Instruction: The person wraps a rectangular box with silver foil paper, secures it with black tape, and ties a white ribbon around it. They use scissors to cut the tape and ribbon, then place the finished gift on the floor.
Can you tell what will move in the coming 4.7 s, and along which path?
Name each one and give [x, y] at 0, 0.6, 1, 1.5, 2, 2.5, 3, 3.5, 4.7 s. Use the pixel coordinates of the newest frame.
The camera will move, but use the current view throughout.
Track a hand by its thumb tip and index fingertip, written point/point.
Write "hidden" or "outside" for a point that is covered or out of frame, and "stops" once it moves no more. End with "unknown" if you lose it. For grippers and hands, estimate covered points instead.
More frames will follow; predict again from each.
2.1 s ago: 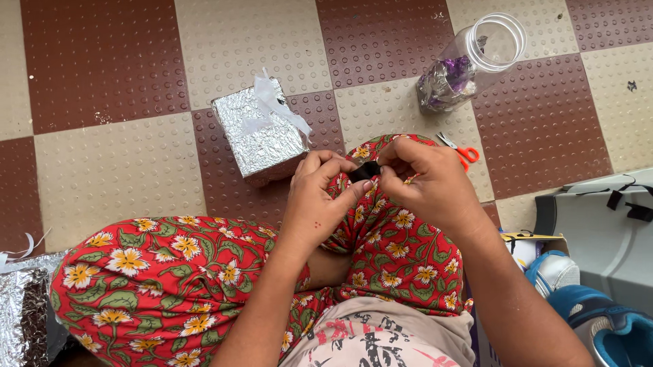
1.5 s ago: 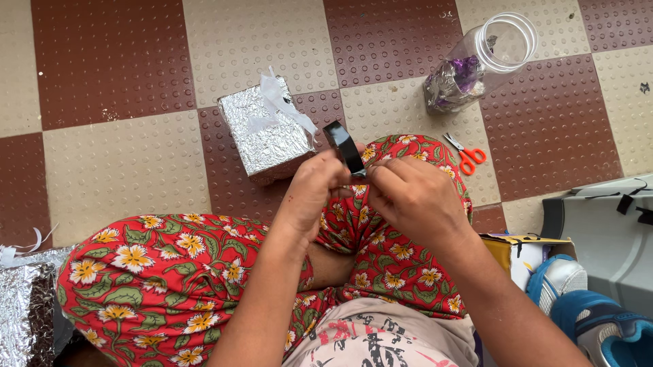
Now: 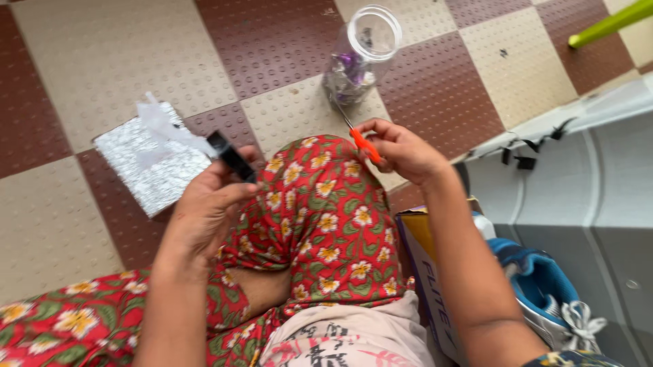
roll of black tape: [231, 156] [261, 165] [267, 172] [256, 172] [254, 158] [175, 136] [256, 131] stops
orange-handled scissors: [359, 138] [308, 200] [313, 205] [388, 154] [376, 162] stops
small piece of black tape: hidden hidden hidden hidden hidden [344, 154] [331, 167] [295, 197] [245, 198]
left hand: [252, 190]/[250, 156] [257, 216]/[266, 172] [257, 231]/[272, 185] [252, 227]/[261, 176] [262, 207]/[246, 158] [211, 168]/[195, 149] [297, 151]/[294, 145] [283, 203]/[275, 196] [236, 204]/[236, 201]
right hand: [370, 149]/[360, 136] [322, 204]/[309, 197] [330, 211]/[313, 205] [390, 162]/[398, 150] [271, 197]/[263, 187] [349, 154]/[347, 152] [343, 173]/[334, 164] [305, 199]/[297, 192] [267, 196]/[261, 192]

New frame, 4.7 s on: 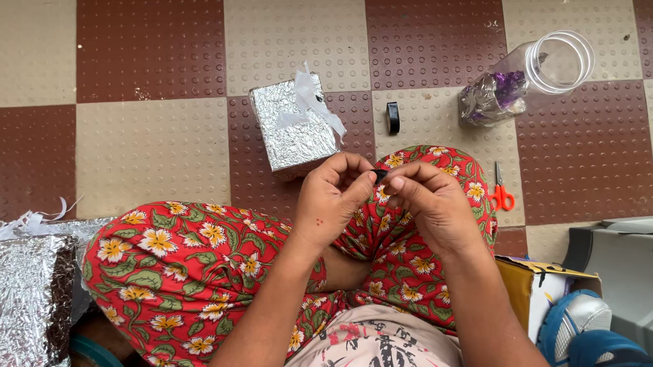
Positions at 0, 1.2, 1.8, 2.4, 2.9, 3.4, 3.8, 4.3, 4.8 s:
small piece of black tape: [380, 175] [370, 191] [336, 173] [365, 94] [314, 51] [324, 57] [333, 62] hidden hidden
left hand: [372, 177]/[371, 175] [363, 188]/[361, 185] [326, 173]/[325, 171] [291, 112]/[268, 64] [304, 130]/[289, 119] [284, 102]/[289, 91] [283, 111]/[292, 107] [291, 113]/[293, 98] [299, 116]/[299, 97]
right hand: [400, 181]/[394, 175] [378, 196]/[379, 202] [400, 194]/[392, 173] [373, 96]/[372, 97] [298, 95]/[316, 49] [303, 99]/[328, 55] [320, 82]/[334, 68] [301, 98]/[306, 99] [317, 103]/[340, 108]

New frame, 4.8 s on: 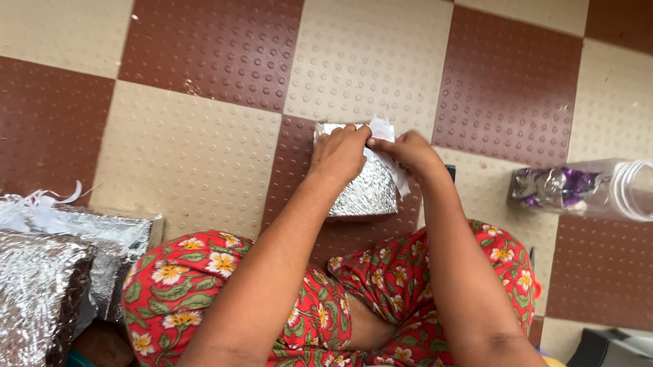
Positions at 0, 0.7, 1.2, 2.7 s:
small foil-wrapped box with white ribbon: [359, 173] [304, 121] outside outside
small piece of black tape: hidden [324, 53] outside hidden
left hand: [361, 157]/[366, 137] [263, 87]/[279, 100] outside [273, 222]/[175, 240]
right hand: [377, 143]/[396, 151] [369, 90]/[366, 82] outside [306, 213]/[351, 179]

